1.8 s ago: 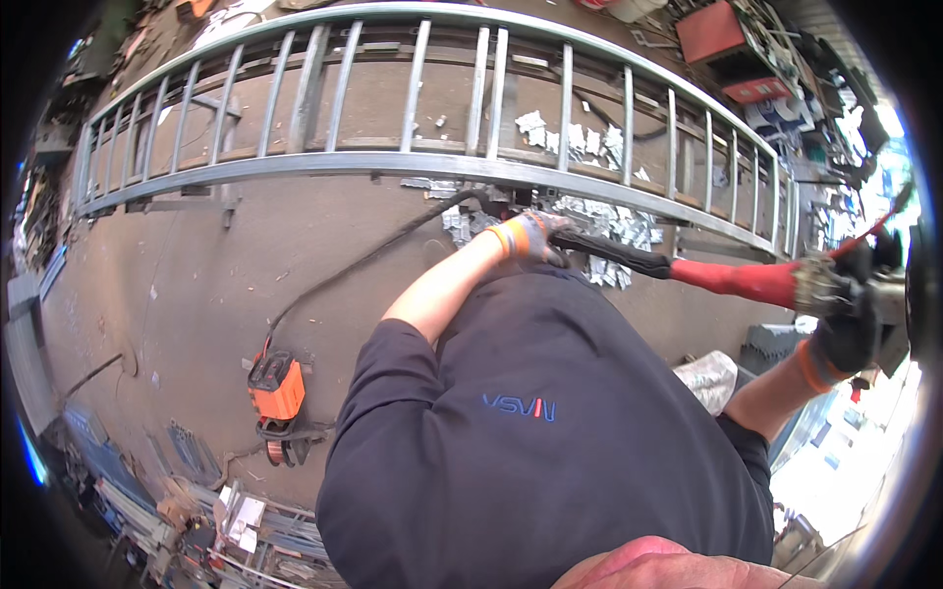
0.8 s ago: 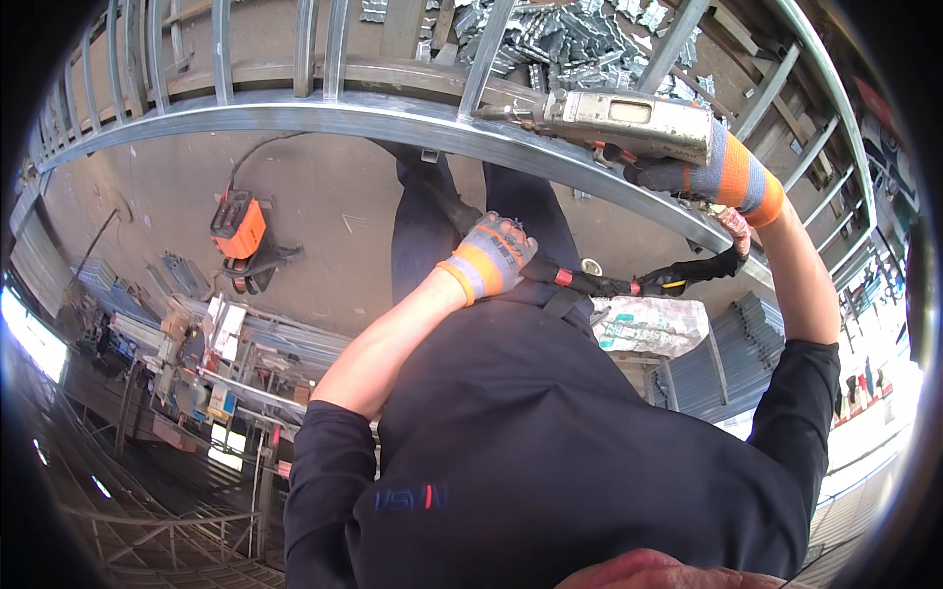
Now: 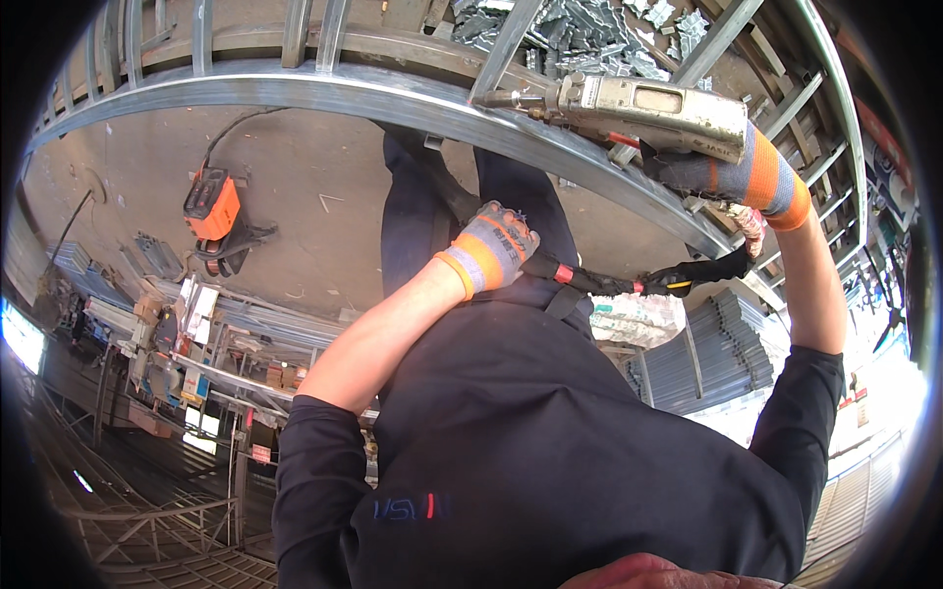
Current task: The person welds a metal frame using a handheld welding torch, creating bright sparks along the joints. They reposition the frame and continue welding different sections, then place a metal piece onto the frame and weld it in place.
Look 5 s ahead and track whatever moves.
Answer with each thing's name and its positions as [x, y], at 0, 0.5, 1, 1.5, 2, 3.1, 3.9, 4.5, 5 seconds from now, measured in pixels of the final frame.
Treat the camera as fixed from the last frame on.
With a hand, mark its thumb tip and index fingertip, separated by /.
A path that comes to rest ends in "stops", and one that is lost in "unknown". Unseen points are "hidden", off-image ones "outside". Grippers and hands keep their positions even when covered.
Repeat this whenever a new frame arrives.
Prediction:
handheld welding torch: [645, 112] [649, 111] [650, 111] [654, 118] [672, 130] [483, 48] [478, 40] [489, 44] [492, 49]
black and red torch cable: [567, 274] [568, 276] [569, 276] [569, 273] [567, 274] [455, 267] [453, 262] stops
left hand: [512, 271]/[519, 239] [515, 270]/[519, 242] [515, 269]/[520, 244] [513, 270]/[520, 242] [511, 269]/[515, 238] [433, 268]/[448, 234] stops
right hand: [663, 178]/[634, 120] [666, 173]/[636, 118] [661, 169]/[635, 112] [665, 182]/[640, 123] [685, 184]/[658, 131] [497, 118]/[479, 71] [488, 113]/[474, 57] [503, 111]/[487, 62] [516, 113]/[480, 65]

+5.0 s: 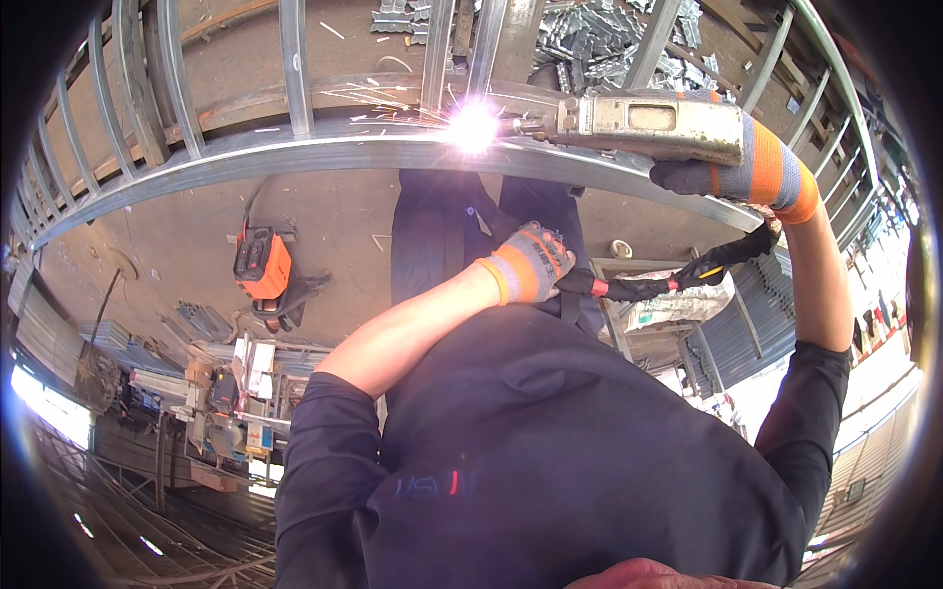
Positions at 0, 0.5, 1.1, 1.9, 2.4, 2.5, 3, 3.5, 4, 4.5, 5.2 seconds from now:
handheld welding torch: [645, 125] [649, 118] [425, 68] [431, 71] [424, 73] [431, 74] [454, 78] [497, 51] [237, 102] [224, 109] [228, 98]
black and red torch cable: [600, 287] [575, 287] [482, 298] [478, 299] [478, 297] [479, 298] [486, 296] [510, 292] [344, 303] [315, 309] [324, 296]
left hand: [548, 293]/[557, 260] [533, 288]/[538, 256] [464, 295]/[474, 261] [462, 297]/[476, 261] [462, 297]/[474, 262] [463, 297]/[474, 262] [463, 295]/[475, 261] [477, 283]/[480, 253] [374, 287]/[387, 258] [348, 306]/[367, 273] [361, 296]/[375, 263]
right hand: [673, 181]/[637, 138] [668, 193]/[624, 113] [457, 143]/[426, 99] [464, 139]/[440, 93] [454, 146]/[413, 96] [463, 148]/[429, 98] [493, 140]/[447, 99] [523, 125]/[487, 69] [253, 154]/[223, 89] [226, 165]/[231, 131] [233, 153]/[234, 108]

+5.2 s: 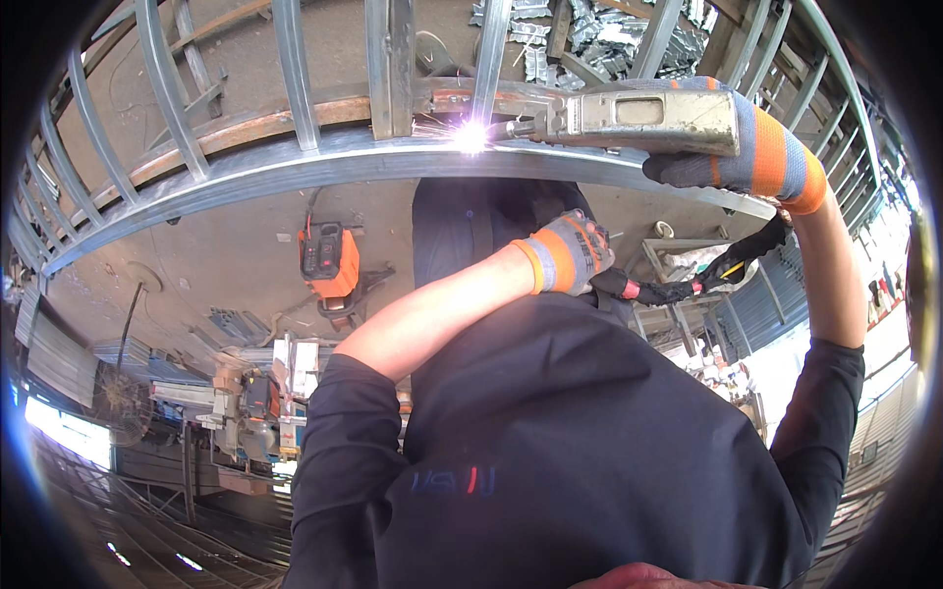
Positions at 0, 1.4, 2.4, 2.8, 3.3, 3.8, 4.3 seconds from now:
handheld welding torch: [639, 119] [655, 121] [444, 97] [439, 94] [431, 91] [446, 90] [453, 92]
black and red torch cable: [631, 290] [638, 281] [497, 286] [503, 283] stops
left hand: [585, 287]/[591, 258] [585, 284]/[594, 252] [467, 289]/[480, 249] [474, 292]/[489, 250] stops
right hand: [669, 181]/[644, 133] [689, 183]/[652, 135] [488, 159]/[444, 97] [482, 150]/[438, 94] [469, 154]/[433, 105] [482, 151]/[452, 102] [493, 145]/[463, 96]

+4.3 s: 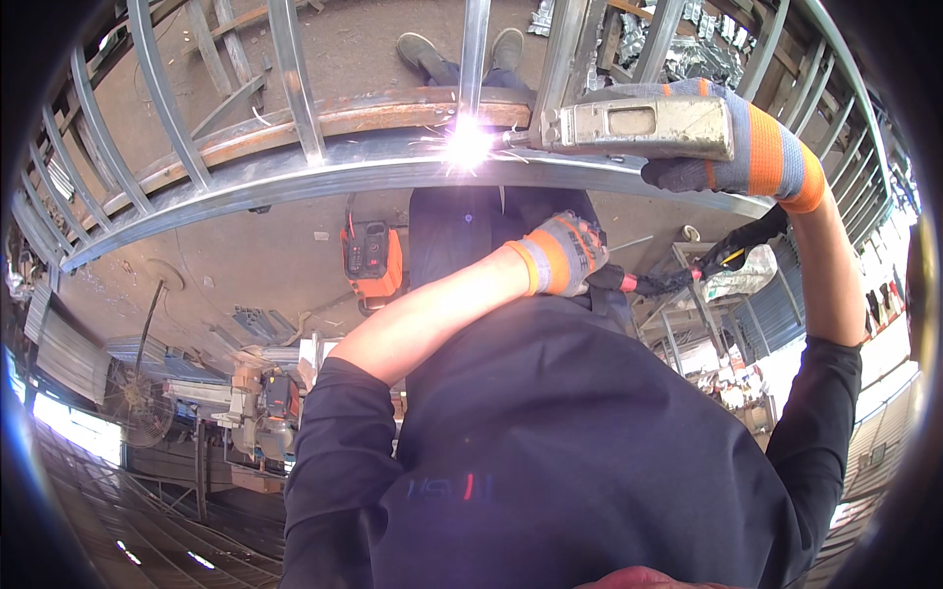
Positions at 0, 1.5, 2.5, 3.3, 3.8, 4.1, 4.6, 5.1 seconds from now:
handheld welding torch: [634, 127] [427, 119] [435, 111] [447, 111] [477, 100] [602, 93] [633, 132] [632, 134]
black and red torch cable: [629, 283] [470, 285] [488, 279] [490, 274] [496, 271] [563, 288] [597, 285] [599, 281]
left hand: [577, 291]/[588, 252] [456, 307]/[462, 265] [471, 302]/[477, 257] [468, 299]/[480, 253] [471, 293]/[484, 253] [516, 296]/[533, 258] [539, 296]/[556, 256] [542, 292]/[557, 253]
right hand: [664, 177]/[641, 132] [458, 183]/[416, 109] [469, 166]/[429, 109] [481, 174]/[437, 107] [508, 157]/[458, 92] [630, 157]/[578, 99] [666, 186]/[647, 146] [666, 185]/[634, 131]

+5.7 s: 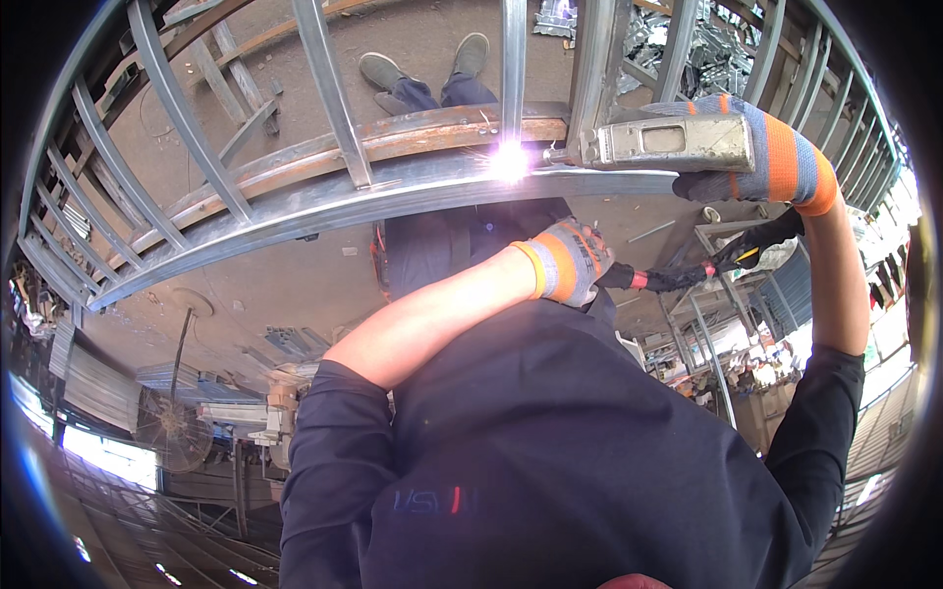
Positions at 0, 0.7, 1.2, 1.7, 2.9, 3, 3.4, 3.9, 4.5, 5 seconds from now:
handheld welding torch: [665, 144] [670, 145] [783, 95] hidden [286, 157] [290, 158] [311, 148] [310, 148] [294, 154] [145, 209]
black and red torch cable: [639, 280] [640, 277] [580, 241] [527, 455] [353, 269] [356, 269] [389, 257] [387, 255] [355, 267] [191, 341]
left hand: [583, 294]/[591, 257] [583, 288]/[590, 254] [518, 237]/[527, 200] [208, 259]/[197, 254] [156, 255]/[154, 259] [156, 256]/[153, 259] [158, 260]/[155, 264] [156, 259]/[153, 263] [159, 260]/[155, 262] [157, 250]/[154, 263]
right hand: [697, 197]/[673, 146] [701, 197]/[680, 147] [805, 219]/[815, 126] [653, 506]/[847, 263] [334, 209]/[273, 166] [331, 212]/[281, 164] [348, 204]/[310, 159] [350, 196]/[302, 155] [333, 203]/[288, 164] [178, 249]/[152, 223]

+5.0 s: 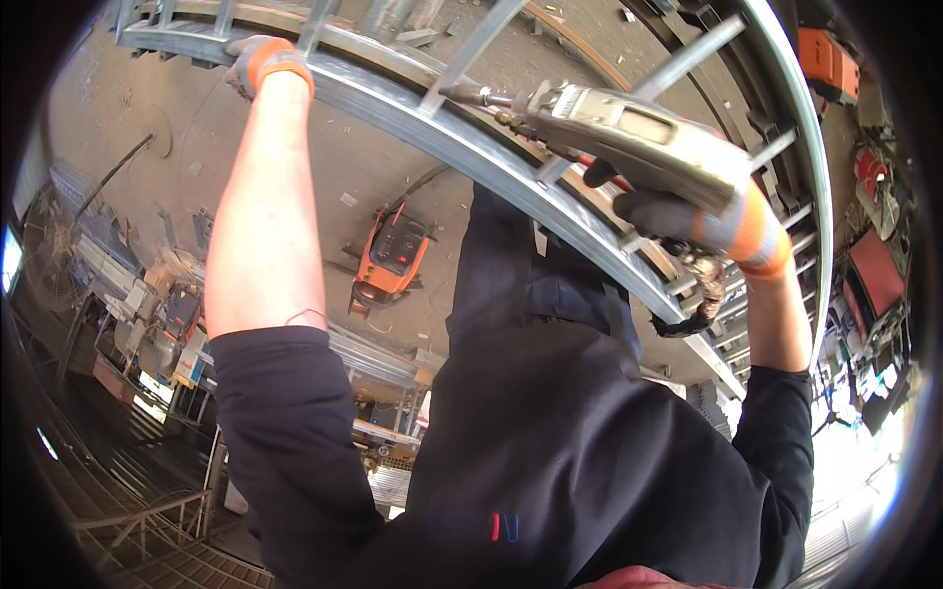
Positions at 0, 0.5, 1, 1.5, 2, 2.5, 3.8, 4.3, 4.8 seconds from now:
handheld welding torch: [634, 137] [571, 120] [573, 123] [575, 124] [582, 130] [667, 183] [403, 18] [396, 17] [393, 18]
black and red torch cable: [678, 327] [651, 310] [650, 303] [649, 303] [651, 305] [651, 344] [448, 168] [434, 142] [433, 139]
left hand: [268, 51]/[243, 60] [292, 68]/[268, 58] [291, 65]/[270, 57] [288, 66]/[269, 60] [287, 65]/[270, 62] [292, 61]/[281, 53] [169, 20]/[165, 52] [174, 30]/[165, 59] [168, 23]/[169, 48]
right hand: [637, 216]/[608, 141] [580, 187]/[552, 117] [585, 188]/[552, 128] [581, 188]/[555, 126] [590, 193]/[563, 130] [642, 242]/[640, 168] [398, 69]/[388, 24] [387, 67]/[381, 36] [383, 67]/[379, 36]

